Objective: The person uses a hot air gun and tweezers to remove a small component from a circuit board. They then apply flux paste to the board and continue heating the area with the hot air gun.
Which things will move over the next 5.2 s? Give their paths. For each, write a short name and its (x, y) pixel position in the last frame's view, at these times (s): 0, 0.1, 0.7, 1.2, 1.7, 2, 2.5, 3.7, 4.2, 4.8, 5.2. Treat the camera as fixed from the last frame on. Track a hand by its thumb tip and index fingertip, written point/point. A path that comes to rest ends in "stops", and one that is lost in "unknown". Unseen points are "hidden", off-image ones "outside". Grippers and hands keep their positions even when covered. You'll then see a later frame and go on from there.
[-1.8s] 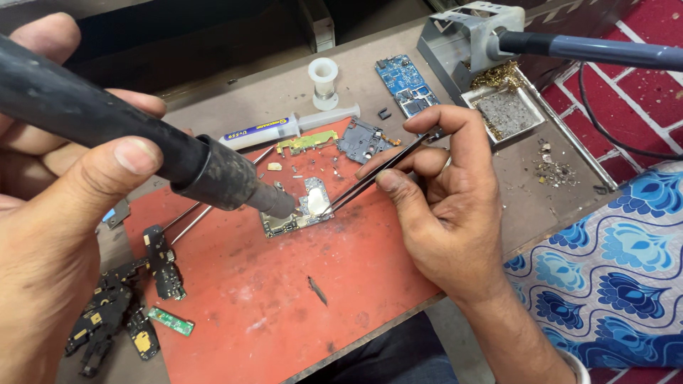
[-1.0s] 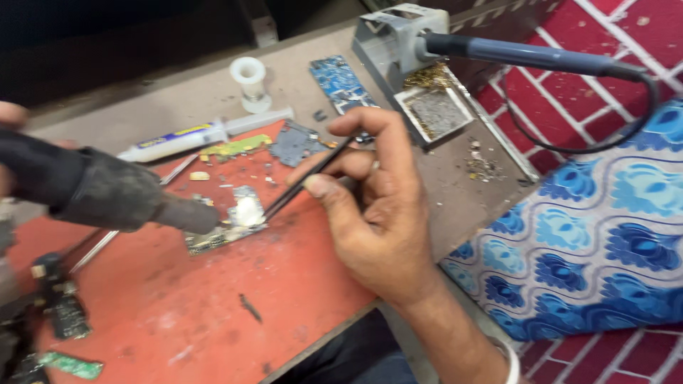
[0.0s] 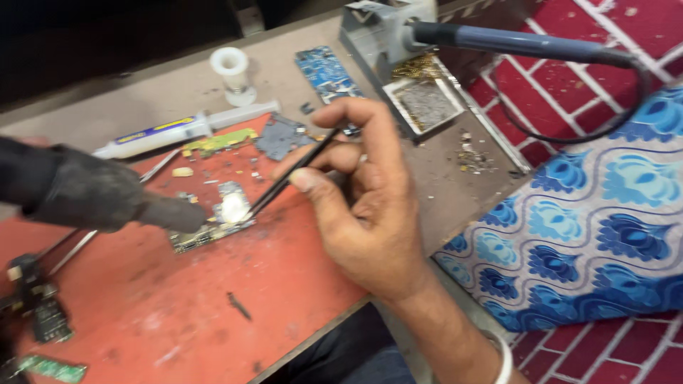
black hot air gun: (80, 189) (110, 172) (121, 103) (122, 112) (118, 113) (121, 114) (122, 115) (132, 119) (124, 118) stops
metal tweezers: (297, 171) (327, 168) (386, 162) (385, 168) stops
left hand: (98, 147)/(43, 64) (99, 147)/(38, 59) (148, 125)/(72, 20) (160, 140)/(88, 37) (158, 142)/(82, 33) (163, 142)/(85, 31) (159, 144)/(83, 36) (171, 146)/(92, 32) (161, 147)/(82, 32) (165, 145)/(85, 36) (171, 145)/(89, 34)
right hand: (304, 173)/(328, 121) (333, 171)/(358, 118) (388, 161)/(420, 122) (390, 167)/(421, 126) (387, 169)/(421, 132) (388, 170)/(421, 134) (389, 171)/(421, 140) (389, 169)/(422, 137) stops

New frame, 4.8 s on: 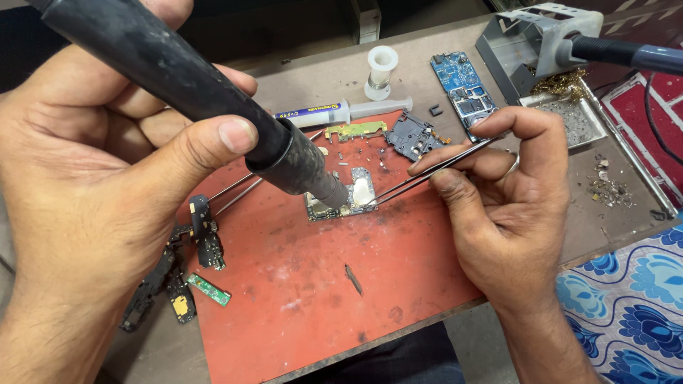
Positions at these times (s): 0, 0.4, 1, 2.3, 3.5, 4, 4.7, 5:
black hot air gun: (209, 95) (211, 96) (199, 92) (180, 92) (176, 131) (203, 98) (219, 94) (244, 102)
metal tweezers: (433, 171) (436, 170) (438, 166) (415, 169) (386, 209) (457, 136) (501, 139) (465, 152)
tiny metal component: hidden hidden (284, 254) (284, 254) (299, 242) (368, 166) hidden hidden
left hand: (242, 125)/(183, 17) (247, 126)/(188, 15) (215, 117)/(174, 50) (194, 101)/(157, 58) (180, 123)/(148, 91) (214, 101)/(186, 66) (234, 100)/(207, 64) (258, 115)/(236, 74)
right hand: (442, 168)/(482, 136) (445, 171)/(487, 135) (449, 162)/(499, 123) (420, 174)/(464, 136) (400, 205)/(437, 175) (465, 132)/(513, 113) (488, 148)/(533, 125) (465, 152)/(490, 132)

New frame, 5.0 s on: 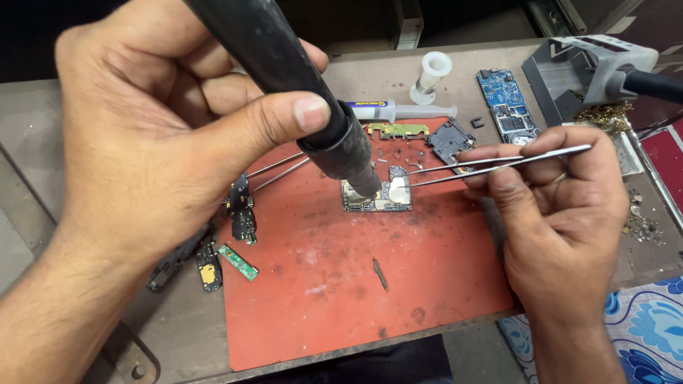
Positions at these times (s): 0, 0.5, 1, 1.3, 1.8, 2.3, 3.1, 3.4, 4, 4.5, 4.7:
metal tweezers: (502, 164) (498, 172) (489, 175) (475, 177) (473, 176) stops
left hand: (307, 99)/(291, 54) (317, 110)/(297, 58) (308, 99)/(294, 54) (301, 95)/(279, 47) (305, 96)/(282, 51) (303, 94)/(279, 51) (295, 97)/(271, 52) stops
right hand: (501, 164)/(532, 146) (500, 170)/(532, 156) (491, 173)/(521, 157) (482, 178)/(508, 161) (482, 177)/(505, 157) (480, 178)/(504, 156) (476, 174)/(503, 138) (476, 174)/(504, 139) stops

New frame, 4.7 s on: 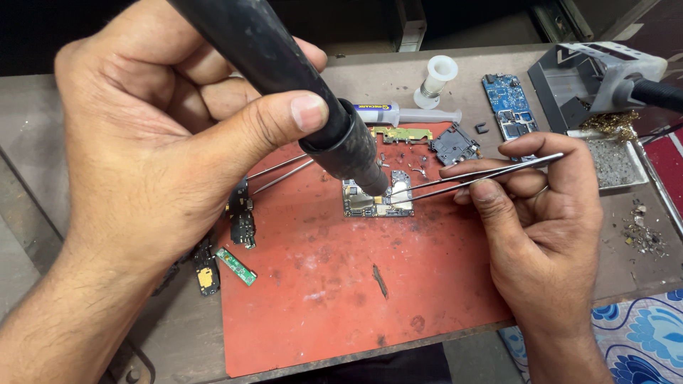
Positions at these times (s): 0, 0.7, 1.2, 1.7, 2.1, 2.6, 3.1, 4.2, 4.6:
left hand: (304, 102)/(282, 56) (305, 98)/(277, 55) (298, 100)/(273, 56) (302, 103)/(276, 55) (301, 85)/(277, 54) (297, 95)/(276, 57) (293, 96)/(266, 57) (302, 98)/(276, 56) (299, 100)/(275, 59)

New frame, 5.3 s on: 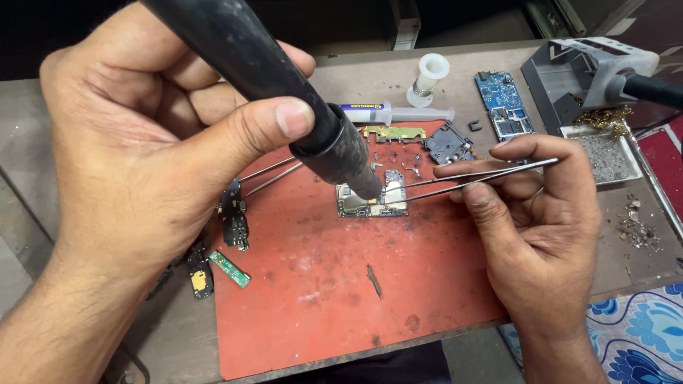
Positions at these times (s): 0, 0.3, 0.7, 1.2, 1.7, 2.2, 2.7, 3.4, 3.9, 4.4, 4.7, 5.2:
left hand: (288, 102)/(260, 56) (291, 100)/(262, 53) (292, 95)/(262, 53) (294, 99)/(265, 54) (292, 93)/(264, 50) (288, 99)/(261, 54) (288, 94)/(262, 50) (293, 94)/(266, 47) (296, 102)/(274, 55) (294, 103)/(270, 58) (295, 102)/(271, 54) (293, 103)/(274, 63)

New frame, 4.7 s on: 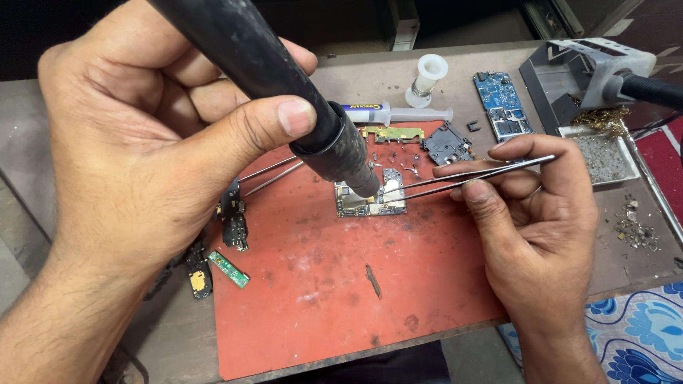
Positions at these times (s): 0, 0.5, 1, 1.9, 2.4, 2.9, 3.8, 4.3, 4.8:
metal tweezers: (467, 177) (469, 177) (505, 170) (503, 173) (492, 174) (493, 174) (495, 176) (506, 171) (515, 164)
left hand: (294, 101)/(269, 53) (292, 102)/(273, 62) (285, 97)/(266, 57) (288, 102)/(272, 56) (283, 106)/(264, 63) (284, 103)/(266, 57) (291, 100)/(272, 58) (289, 103)/(273, 54) (290, 104)/(266, 4)
right hand: (472, 179)/(500, 152) (472, 178)/(503, 152) (500, 170)/(541, 145) (498, 172)/(537, 153) (492, 172)/(526, 148) (492, 174)/(528, 149) (497, 174)/(530, 153) (506, 169)/(544, 149) (512, 162)/(553, 142)

